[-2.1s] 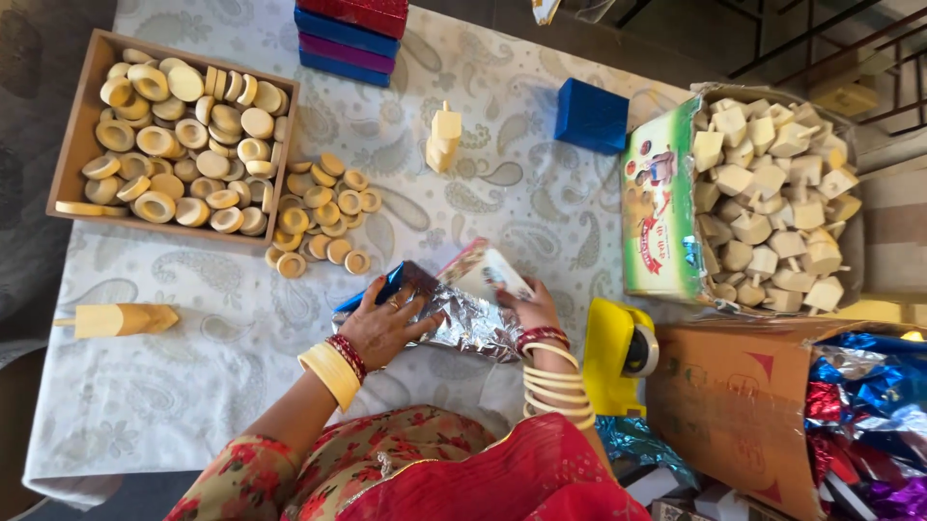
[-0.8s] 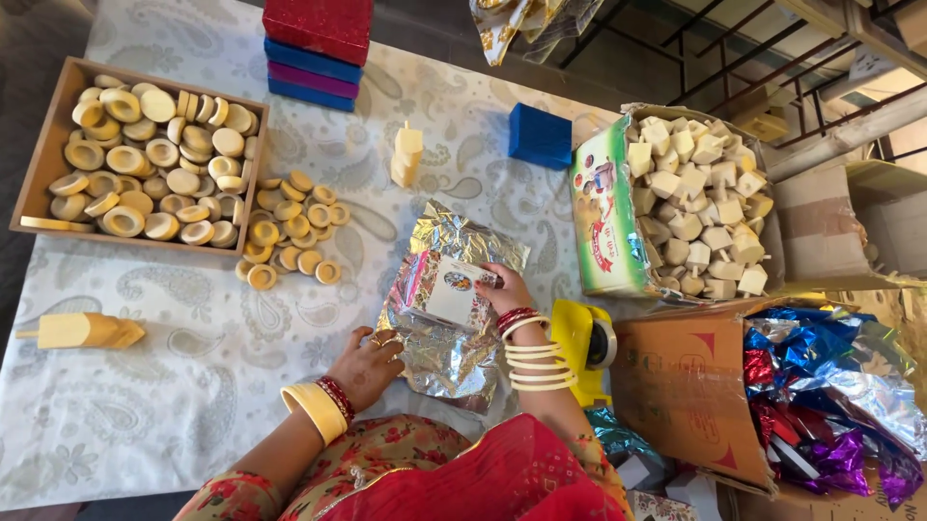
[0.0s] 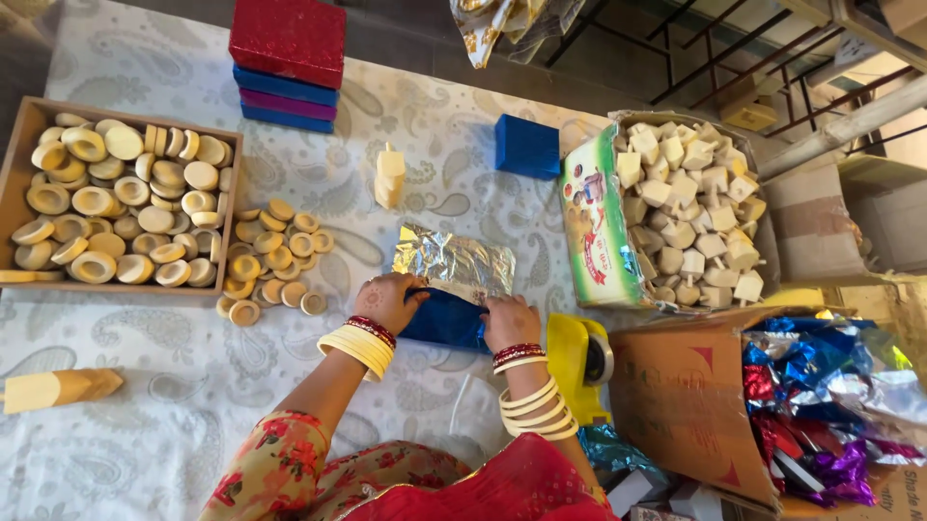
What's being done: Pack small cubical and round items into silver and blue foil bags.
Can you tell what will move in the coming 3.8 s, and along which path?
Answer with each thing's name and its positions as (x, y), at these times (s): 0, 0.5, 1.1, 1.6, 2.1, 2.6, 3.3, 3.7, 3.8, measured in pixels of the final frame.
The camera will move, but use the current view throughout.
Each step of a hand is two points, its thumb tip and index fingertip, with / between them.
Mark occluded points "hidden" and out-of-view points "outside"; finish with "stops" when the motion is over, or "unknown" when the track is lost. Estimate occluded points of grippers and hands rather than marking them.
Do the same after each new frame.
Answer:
blue and silver foil sheet: (449, 292) (434, 281) (436, 287) (439, 312) (450, 315) (447, 335) (440, 332) (439, 349) (438, 346)
small white box with floral print: (444, 328) (444, 328) (444, 328) (444, 328) (444, 328) (444, 328) (444, 328) (435, 345) (441, 353)
left hand: (428, 291)/(420, 284) (438, 342)/(457, 315) (429, 334)/(455, 313) (440, 298)/(460, 275) (425, 313)/(428, 299) (418, 345)/(421, 316) (382, 414)/(388, 411) (375, 418)/(383, 415) (375, 415)/(381, 413)
right hand: (484, 315)/(487, 306) (481, 268)/(486, 250) (462, 273)/(463, 260) (464, 307)/(461, 293) (491, 317)/(494, 306) (515, 330)/(517, 325) (492, 350)/(496, 325) (453, 365)/(470, 306) (458, 359)/(476, 309)

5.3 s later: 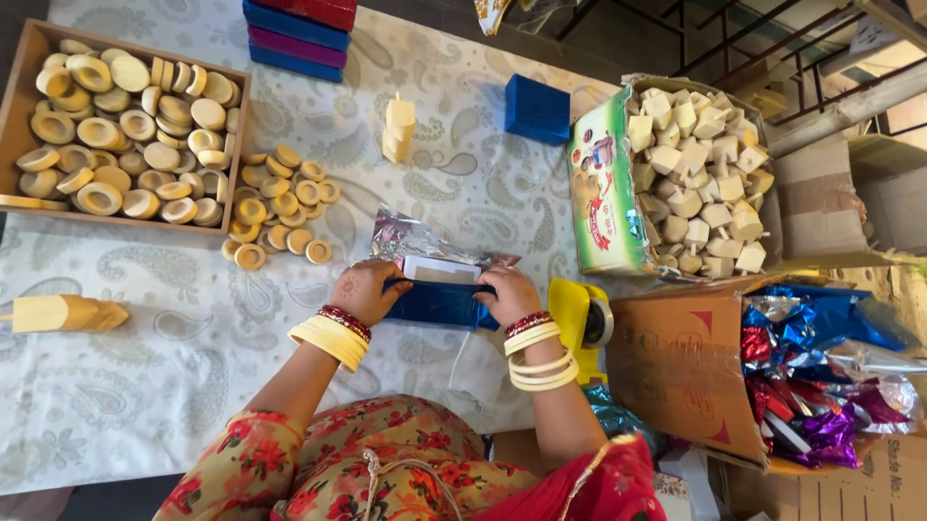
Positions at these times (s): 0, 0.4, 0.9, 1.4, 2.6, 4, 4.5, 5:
left hand: (410, 286)/(401, 281) (409, 286)/(395, 280) (416, 282)/(401, 277) (416, 266)/(413, 249) (445, 259)/(444, 254) (417, 303)/(423, 286) (419, 308)/(424, 290) (408, 332)/(424, 293)
right hand: (475, 297)/(479, 285) (487, 349)/(488, 315) (501, 319)/(505, 312) (442, 314)/(440, 298) (438, 314)/(436, 285) (449, 299)/(450, 298) (459, 317)/(445, 305) (465, 328)/(457, 312)

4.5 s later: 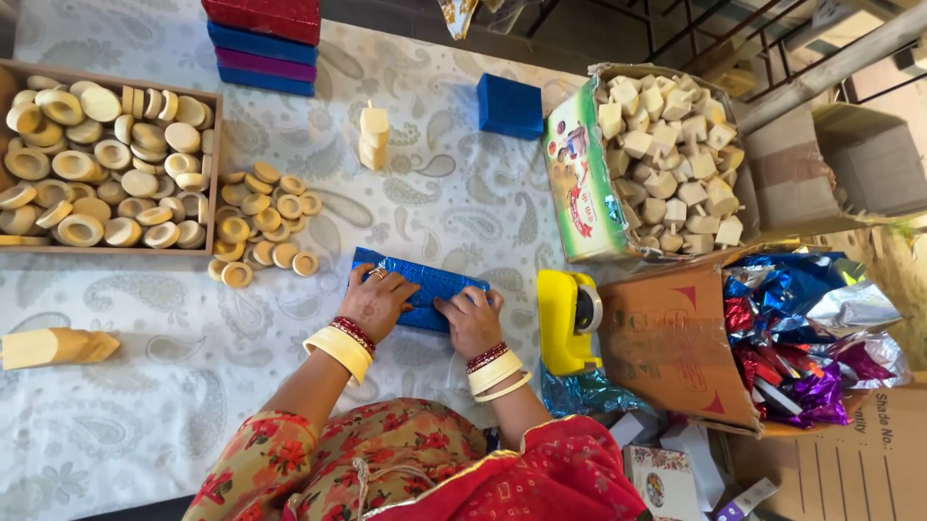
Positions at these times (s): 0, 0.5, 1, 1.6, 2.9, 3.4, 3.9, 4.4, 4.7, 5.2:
blue and silver foil sheet: (424, 289) (421, 291) (400, 266) (407, 262) (402, 270) (409, 280) stops
left hand: (410, 307)/(413, 289) (401, 332)/(413, 292) (401, 308)/(394, 277) (405, 307)/(397, 274) (403, 314)/(396, 282) (412, 317)/(406, 285) (408, 320)/(406, 287) (409, 322)/(407, 288) (410, 321)/(408, 287) (404, 318)/(412, 285)
right hand: (450, 312)/(436, 302) (458, 323)/(447, 308) (609, 346)/(628, 341) (581, 342)/(579, 344) (582, 375)/(603, 365) (471, 323)/(483, 293) (428, 283)/(442, 242) (442, 283)/(449, 239) (429, 280)/(441, 235) (426, 291)/(436, 229)

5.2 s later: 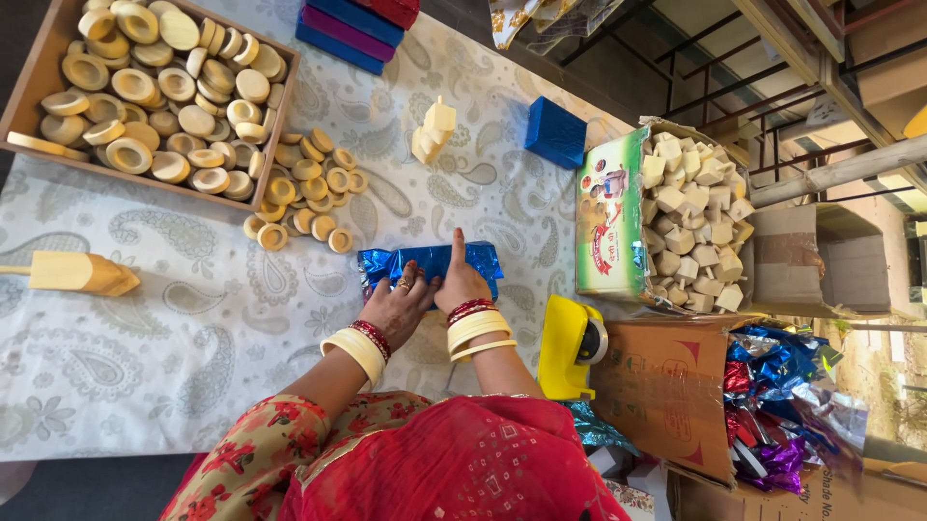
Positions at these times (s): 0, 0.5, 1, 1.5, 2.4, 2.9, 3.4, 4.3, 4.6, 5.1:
blue and silver foil sheet: (429, 269) (424, 270) (427, 276) (431, 271) (413, 302) (410, 307) (451, 313) (459, 318) (463, 316) (468, 312)
left hand: (416, 307)/(431, 276) (418, 306)/(438, 277) (422, 304)/(437, 276) (422, 302)/(446, 273) (341, 290)/(338, 272) (390, 293)/(369, 273) (433, 309)/(425, 277) (459, 311)/(443, 273) (447, 303)/(444, 268) (452, 326)/(446, 253)
right hand: (442, 285)/(466, 227) (443, 294)/(461, 236) (490, 293)/(504, 250) (464, 331)/(450, 289) (452, 313)/(464, 318) (437, 297)/(443, 291) (481, 307)/(483, 294) (539, 322)/(536, 318) (466, 337)/(517, 289) (452, 312)/(537, 283)

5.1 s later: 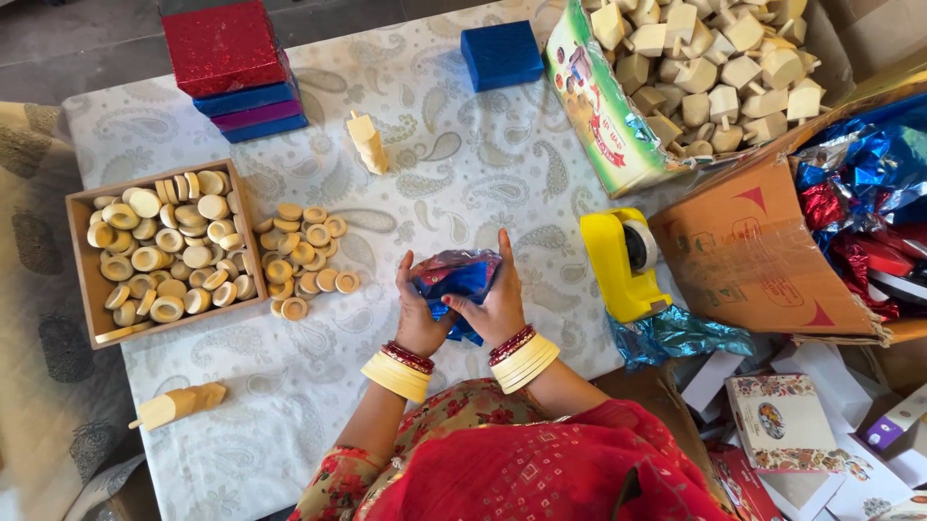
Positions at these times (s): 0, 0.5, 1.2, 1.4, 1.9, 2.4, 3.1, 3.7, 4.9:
left hand: (462, 307)/(408, 252) (456, 299)/(413, 252) (455, 299)/(417, 255) (462, 296)/(418, 256) (454, 288)/(418, 263) (459, 287)/(429, 261) (457, 288)/(426, 258) (463, 272)/(471, 242) (415, 296)/(414, 270)
right hand: (441, 300)/(505, 230) (507, 291)/(523, 239) (467, 286)/(478, 258) (467, 284)/(475, 264) (477, 287)/(498, 265) (532, 256)/(532, 250) (467, 287)/(459, 249) (466, 289)/(461, 273) (468, 292)/(461, 276)

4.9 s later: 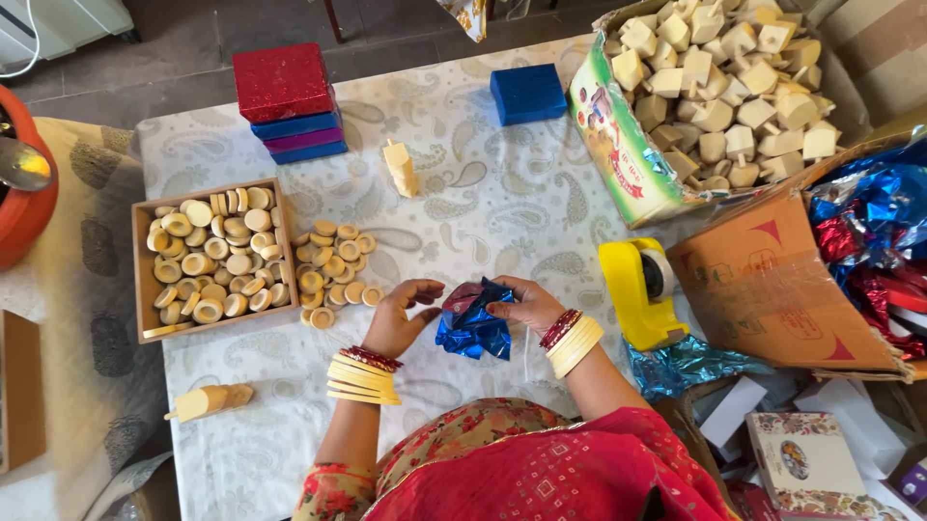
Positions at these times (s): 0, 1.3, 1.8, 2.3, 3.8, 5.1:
left hand: (438, 311)/(439, 286) (476, 317)/(465, 292) (479, 342)/(458, 272) (473, 337)/(438, 316) (442, 306)/(437, 294) (472, 303)/(466, 297)

